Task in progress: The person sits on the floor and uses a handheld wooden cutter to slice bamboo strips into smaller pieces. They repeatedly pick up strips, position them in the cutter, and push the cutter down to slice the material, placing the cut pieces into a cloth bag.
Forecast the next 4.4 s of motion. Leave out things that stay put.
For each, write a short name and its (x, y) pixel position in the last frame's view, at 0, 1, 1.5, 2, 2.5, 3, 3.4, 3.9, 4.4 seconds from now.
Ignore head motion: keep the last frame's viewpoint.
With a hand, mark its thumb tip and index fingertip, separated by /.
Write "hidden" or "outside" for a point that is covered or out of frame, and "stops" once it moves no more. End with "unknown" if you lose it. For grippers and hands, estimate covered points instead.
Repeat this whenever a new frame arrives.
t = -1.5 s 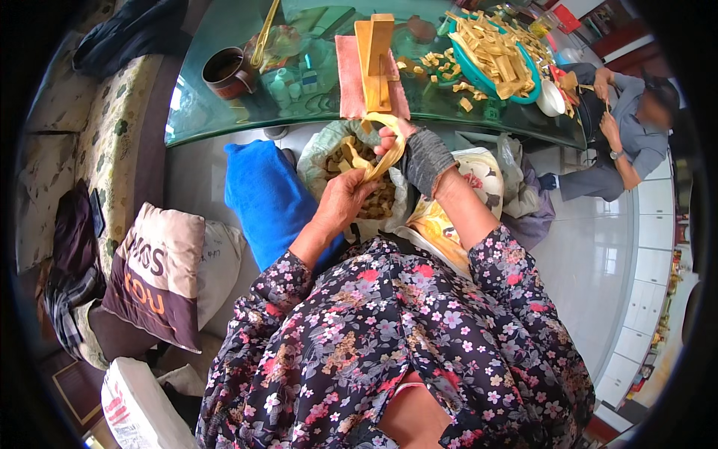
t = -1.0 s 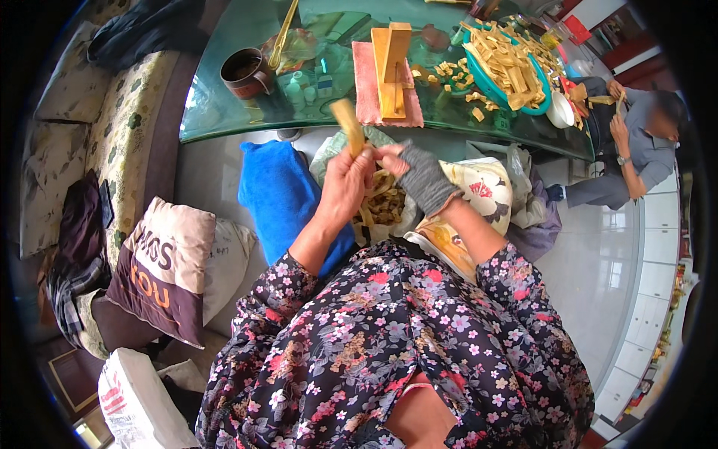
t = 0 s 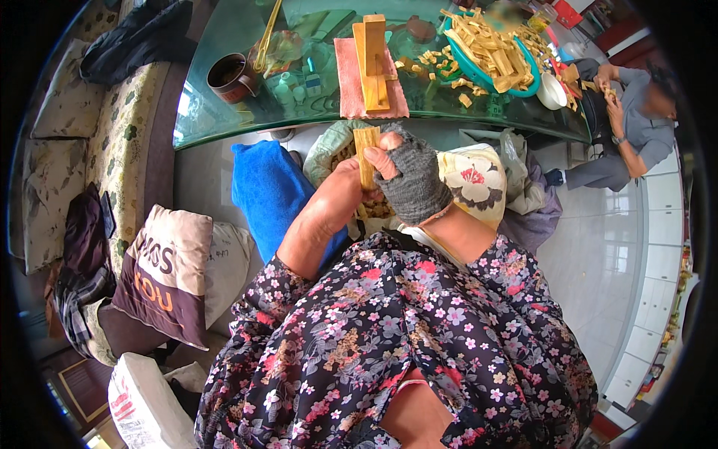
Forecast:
long pale yellow strip: (367, 155) (369, 165) (355, 163) (351, 164) (354, 137) (356, 153) (357, 179) (347, 140) (358, 95)
left hand: (378, 165)/(393, 165) (365, 162)/(364, 160) (346, 153)/(338, 149) (349, 158)/(346, 158) (354, 147)/(349, 138) (320, 147)/(319, 150) (343, 188)/(351, 167) (334, 142)/(330, 138) (337, 95)/(338, 96)
right hand: (368, 155)/(372, 152) (377, 176)/(382, 153) (362, 169)/(351, 171) (361, 167)/(364, 154) (359, 152)/(376, 135) (387, 160)/(396, 165) (360, 195)/(362, 184) (352, 144)/(358, 152) (369, 99)/(377, 104)

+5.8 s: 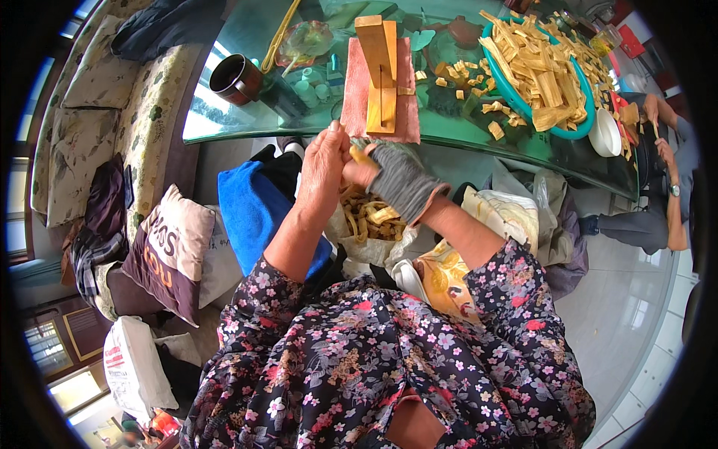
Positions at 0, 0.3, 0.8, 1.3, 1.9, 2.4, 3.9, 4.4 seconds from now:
long pale yellow strip: (359, 154) (360, 153) (356, 173) (367, 168) (368, 144) (370, 131) (366, 125) (382, 98)
left hand: (333, 123)/(343, 149) (368, 171)/(371, 167) (362, 168)/(373, 162) (345, 166)/(364, 137) (363, 157)/(373, 145) (369, 147)/(367, 135) (358, 124)/(363, 117) (361, 94)/(364, 95)
right hand: (352, 171)/(359, 162) (365, 164)/(365, 153) (356, 183)/(361, 173) (372, 146)/(368, 160) (374, 160)/(371, 147) (381, 129)/(374, 138) (379, 131)/(389, 134) (392, 99)/(402, 101)

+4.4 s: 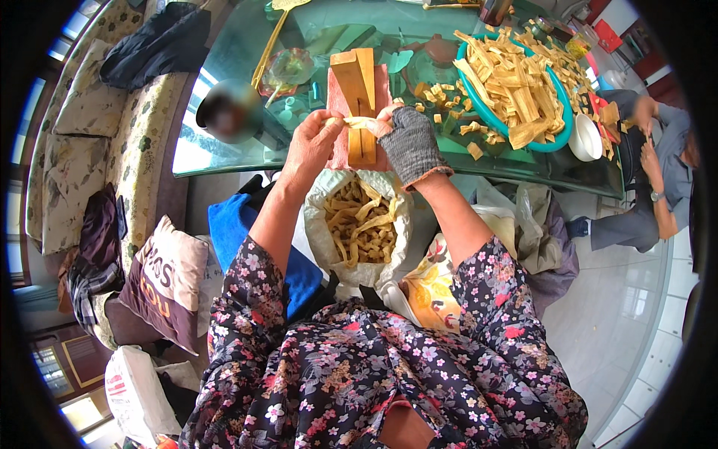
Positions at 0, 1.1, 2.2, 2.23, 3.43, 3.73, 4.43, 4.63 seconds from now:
long pale yellow strip: (360, 122) (346, 191) (350, 173) (344, 179) (355, 176) (343, 190) (358, 127) (360, 119)
left hand: (340, 120)/(343, 120) (348, 186)/(359, 176) (343, 177)/(345, 166) (342, 176)/(343, 165) (346, 204)/(352, 184) (331, 191)/(335, 174) (336, 126)/(342, 124) (341, 121)/(343, 123)
right hand: (370, 124)/(380, 124) (345, 182)/(348, 181) (359, 195)/(351, 176) (355, 196)/(347, 178) (347, 195)/(356, 189) (337, 209)/(338, 199) (376, 130)/(384, 134) (375, 121)/(382, 125)

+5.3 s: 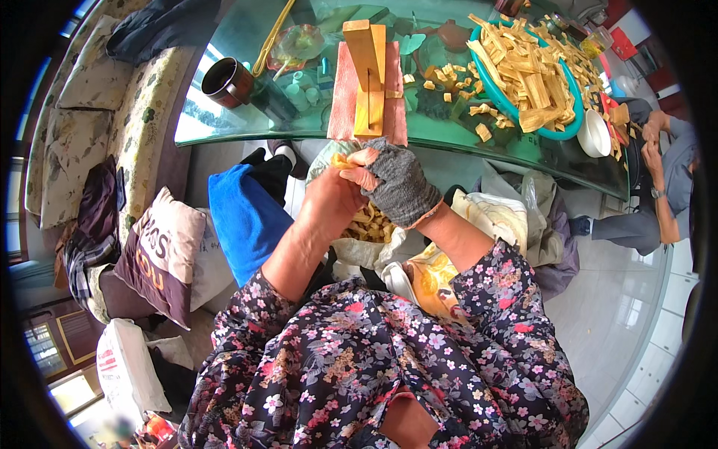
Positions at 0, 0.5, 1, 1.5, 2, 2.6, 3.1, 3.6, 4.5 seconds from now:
long pale yellow strip: (341, 163) (366, 148) (370, 123) (366, 142) (390, 135) (372, 147) (355, 150) (370, 101) (333, 177)
left hand: (353, 162)/(371, 156) (354, 167)/(362, 161) (367, 126)/(371, 117) (358, 127)/(354, 122) (361, 135)/(363, 135) (353, 171)/(365, 147) (339, 144)/(342, 136) (348, 97)/(353, 98) (350, 166)/(364, 160)
right hand: (348, 174)/(346, 160) (366, 154)/(362, 136) (374, 134)/(371, 129) (374, 135)/(369, 145) (416, 95)/(403, 122) (358, 159)/(365, 163) (352, 158)/(357, 156) (380, 104)/(390, 107) (348, 187)/(340, 178)

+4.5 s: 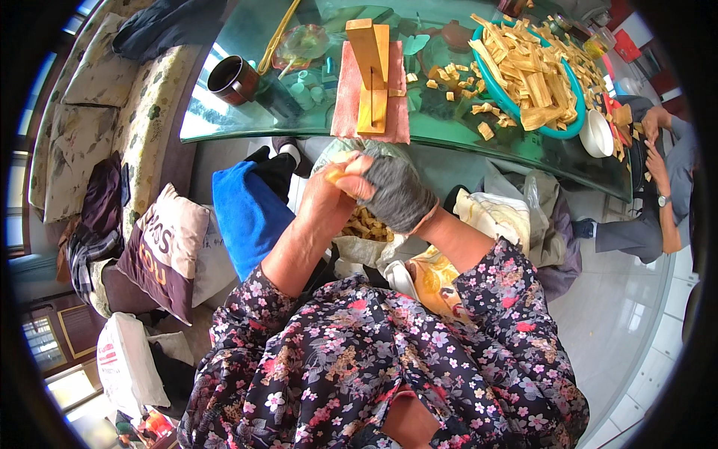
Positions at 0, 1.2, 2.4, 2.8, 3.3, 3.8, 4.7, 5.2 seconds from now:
long pale yellow strip: (335, 173) (361, 143) (381, 148) (363, 158) (356, 142) (374, 100) (341, 172) (363, 160)
left hand: (353, 162)/(366, 155) (352, 150)/(367, 137) (359, 170)/(349, 149) (349, 168)/(355, 148) (341, 140)/(344, 132) (354, 98)/(357, 101) (357, 155)/(373, 150) (347, 158)/(358, 138)
right hand: (350, 182)/(342, 173) (368, 158)/(370, 147) (393, 118)/(400, 126) (349, 175)/(357, 170) (359, 151)/(358, 147) (383, 99)/(389, 106) (346, 171)/(348, 168) (368, 145)/(357, 144)

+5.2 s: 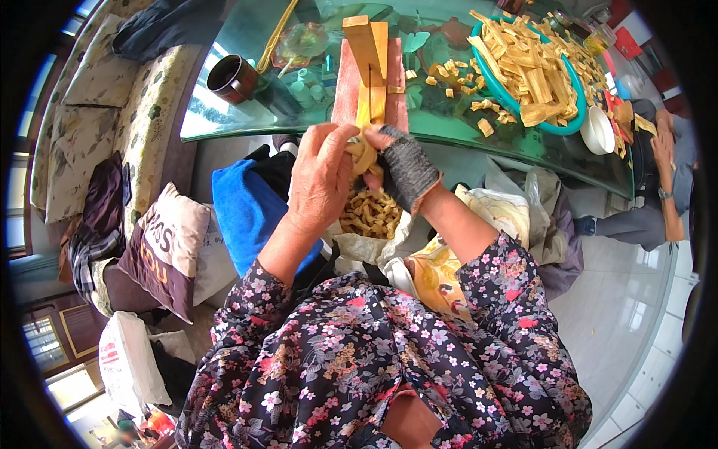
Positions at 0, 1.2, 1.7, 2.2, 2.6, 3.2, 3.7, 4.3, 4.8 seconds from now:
long pale yellow strip: (362, 156) (376, 141) (369, 154) (353, 156) (357, 128) (371, 91) (349, 132) (363, 157) (346, 152)
left hand: (346, 154)/(357, 134) (367, 146)/(365, 147) (349, 163)/(339, 132) (343, 164)/(343, 151) (346, 133)/(345, 126) (352, 89)/(356, 96) (362, 158)/(373, 165) (365, 171)/(375, 169) (346, 147)/(347, 140)
right hand: (367, 141)/(357, 140) (395, 107)/(380, 127) (376, 129)/(387, 133) (347, 168)/(353, 171) (365, 134)/(375, 140) (384, 91)/(388, 96) (364, 149)/(360, 138) (362, 143)/(363, 135) (352, 165)/(352, 142)

